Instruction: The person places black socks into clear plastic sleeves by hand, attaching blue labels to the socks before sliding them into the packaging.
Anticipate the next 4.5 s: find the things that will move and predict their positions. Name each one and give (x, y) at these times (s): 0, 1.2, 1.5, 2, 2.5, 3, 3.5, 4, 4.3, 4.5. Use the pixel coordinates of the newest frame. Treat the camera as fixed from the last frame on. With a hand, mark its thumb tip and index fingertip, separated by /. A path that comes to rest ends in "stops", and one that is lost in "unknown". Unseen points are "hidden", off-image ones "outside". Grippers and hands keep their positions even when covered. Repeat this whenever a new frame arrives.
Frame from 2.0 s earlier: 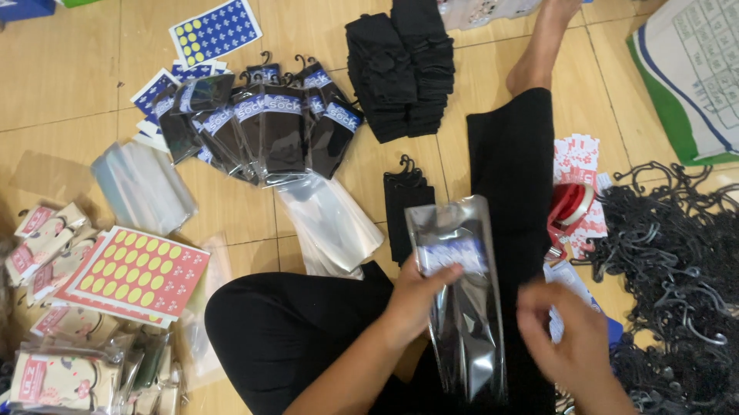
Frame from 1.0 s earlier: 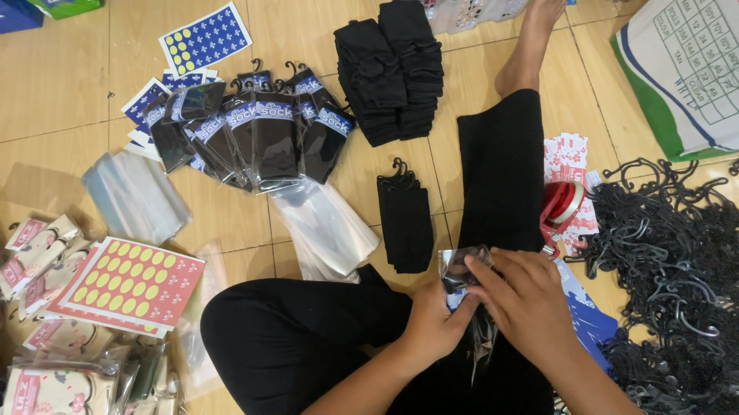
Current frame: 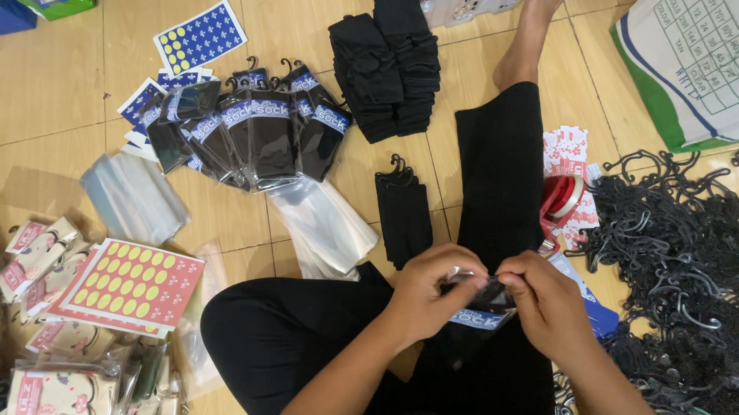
black socks with blue label in clear sleeve: (473, 325) (480, 333) (474, 325) (430, 268) (521, 299) (525, 316) (536, 328) (508, 300) (501, 297) (456, 287)
left hand: (479, 286)/(483, 280) (472, 302)/(469, 290) (479, 302)/(476, 289) (379, 199)/(383, 198) (505, 347)/(507, 289) (468, 278)/(490, 267) (474, 311)/(495, 289) (463, 290)/(463, 251) (462, 292)/(470, 250) (425, 290)/(428, 232)
right hand: (504, 277)/(501, 277) (483, 298)/(487, 289) (493, 294)/(506, 287) (464, 329)/(458, 341) (614, 356)/(558, 361) (536, 279)/(512, 268) (524, 257)/(511, 255) (540, 255)/(537, 262) (507, 283)/(489, 246) (469, 280)/(474, 225)

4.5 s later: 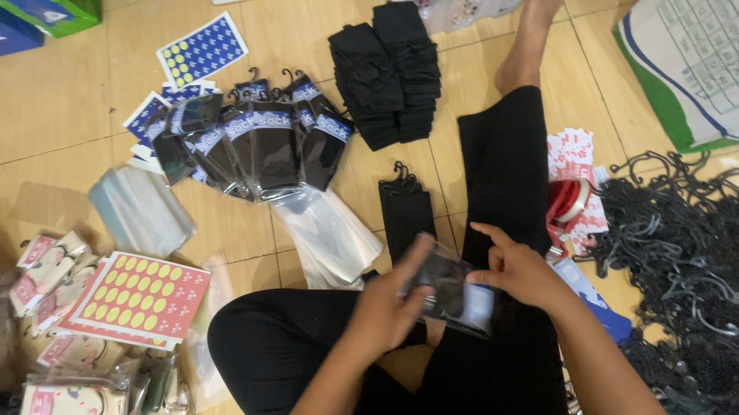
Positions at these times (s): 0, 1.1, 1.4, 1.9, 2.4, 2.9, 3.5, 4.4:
black socks with blue label in clear sleeve: (453, 294) (250, 140) stops
black socks on hook: (409, 221) (506, 325) (487, 314) (496, 321) (503, 326) (502, 325) (505, 321) (506, 313)
blue sock label: hidden hidden (585, 304) (615, 274) (506, 296) (502, 297) (506, 299) (512, 299)
left hand: (426, 295)/(427, 236) (504, 290)/(506, 278) (503, 288)/(488, 263) (510, 305)/(500, 275) (500, 300)/(486, 281) (480, 291)/(477, 283) (489, 300)/(487, 275) (503, 316)/(504, 309)
right hand: (472, 282)/(476, 226) (518, 378)/(529, 384) (567, 314)/(593, 303) (620, 306)/(628, 308) (527, 296)/(540, 275) (517, 305)/(520, 284) (516, 308)/(523, 286) (558, 258)/(554, 261)

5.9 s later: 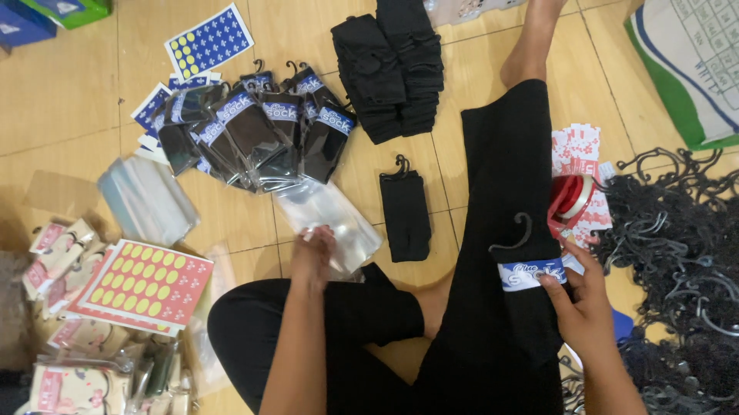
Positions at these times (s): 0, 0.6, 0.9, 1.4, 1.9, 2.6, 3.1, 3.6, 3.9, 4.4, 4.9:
black socks on hook: (535, 300) (506, 321) (483, 318) (470, 316) (464, 284) (462, 285) (488, 309) (490, 291) (523, 265) (457, 304) (506, 326)
blue sock label: (532, 273) (495, 296) (476, 293) (474, 297) (462, 265) (448, 248) (469, 270) (484, 288) (531, 250) (462, 345) (504, 364)
clear plastic sleeve: (329, 225) (422, 247) (444, 245) (470, 247) (457, 234) (460, 273) (485, 303) (491, 288) (520, 264) (455, 295) (506, 321)
left hand: (315, 230)/(309, 227) (406, 239)/(396, 232) (444, 253)/(442, 229) (477, 272)/(454, 241) (469, 278)/(447, 240) (433, 263)/(460, 254) (482, 281)/(476, 256) (492, 297)/(481, 270) (445, 271)/(456, 281) (429, 225)/(434, 231) (474, 271)/(493, 268)
right hand: (546, 283)/(567, 245) (509, 307)/(515, 266) (490, 301)/(517, 251) (472, 308)/(503, 261) (472, 313)/(495, 267) (480, 319)/(480, 330) (480, 265)/(507, 205) (511, 238)/(510, 240) (613, 293)/(572, 294) outside/(463, 405) (544, 274)/(524, 268)

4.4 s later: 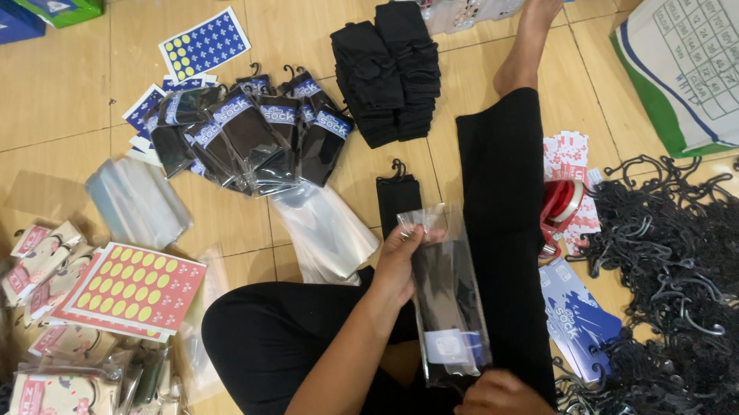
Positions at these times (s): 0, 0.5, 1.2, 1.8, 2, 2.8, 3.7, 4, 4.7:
black socks on hook: (448, 305) (496, 326) (493, 329) (488, 305) (469, 302) (318, 93) stops
black socks on hook: (400, 204) (400, 204) (400, 204) (400, 204) (400, 204) (390, 221) (499, 311) (498, 311) (503, 318)
blue sock label: (454, 347) (497, 364) (510, 346) (508, 321) (492, 316) (311, 74) stops
blue sock label: hidden hidden hidden hidden hidden hidden (595, 315) (588, 315) (501, 295)
clear plastic sleeve: (446, 296) (496, 321) (493, 329) (486, 302) (469, 299) (318, 93) stops
left hand: (417, 228)/(422, 233) (463, 272)/(481, 268) (464, 305)/(474, 270) (456, 290)/(461, 250) (436, 295)/(444, 240) (402, 243)/(376, 203) (505, 295)/(492, 268) (505, 300)/(493, 268) (506, 312)/(492, 279)
right hand: outside/(456, 407) (531, 273)/(511, 267) (545, 243)/(551, 240) (523, 266)/(509, 253) (462, 283)/(469, 231) (405, 239)/(402, 221) (569, 326)/(589, 325) (572, 326)/(585, 326) (516, 294)/(524, 271)

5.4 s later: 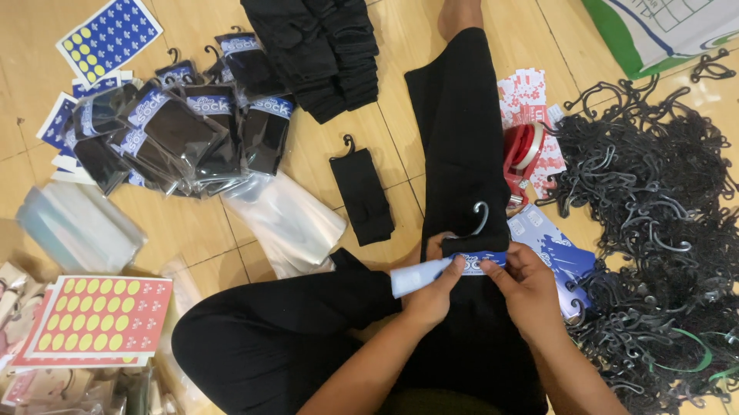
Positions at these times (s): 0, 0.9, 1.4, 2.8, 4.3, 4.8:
black socks on hook: (476, 290) (466, 293) (470, 304) (498, 249) (484, 327) (468, 309)
blue sock label: (471, 264) (463, 270) (470, 287) (496, 223) (474, 305) (452, 285)
clear plastic sleeve: hidden hidden hidden (282, 224) (381, 225) (388, 232)
left hand: (462, 258)/(455, 241) (459, 272)/(457, 257) (477, 316)/(467, 304) (253, 240)/(242, 245) (346, 219)/(334, 214) (360, 222)/(348, 219)
right hand: (482, 263)/(487, 248) (512, 229)/(511, 227) (515, 220)/(512, 222) (507, 229)/(505, 219) (500, 318)/(491, 271) (475, 293)/(468, 253)

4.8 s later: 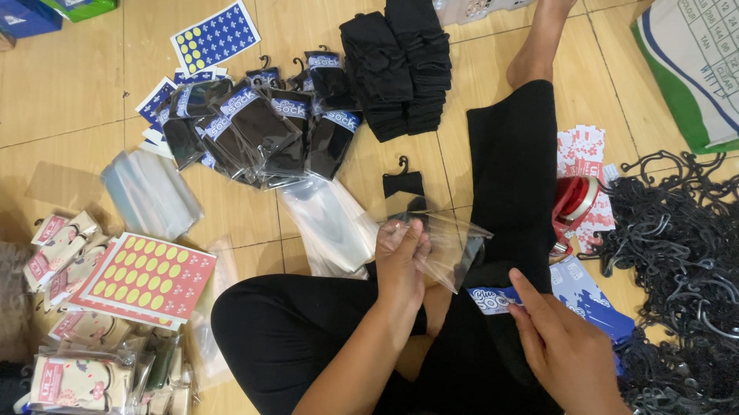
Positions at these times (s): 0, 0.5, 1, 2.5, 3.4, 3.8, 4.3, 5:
black socks on hook: (514, 320) (480, 305) (468, 280) (485, 314) (535, 257) (480, 301) (509, 312) (501, 330)
blue sock label: (497, 300) (483, 292) (473, 268) (475, 279) (552, 246) (479, 337) (499, 348) (521, 354)
clear plastic sleeve: (433, 244) (478, 246) (463, 234) (483, 318) (530, 258) (478, 284) (505, 304) (494, 331)
left hand: (414, 227)/(401, 223) (486, 268)/(473, 238) (475, 271)/(464, 247) (491, 290)/(487, 276) (460, 299)/(463, 288) (474, 281)/(473, 259) (488, 272)/(511, 264) (472, 306)/(493, 279)
right hand: (518, 312)/(518, 272) (489, 302)/(513, 267) (482, 309)/(502, 267) (501, 286)/(481, 252) (673, 203)/(662, 205) (514, 332)/(516, 330) (552, 286)/(537, 271) (559, 249)/(569, 248)

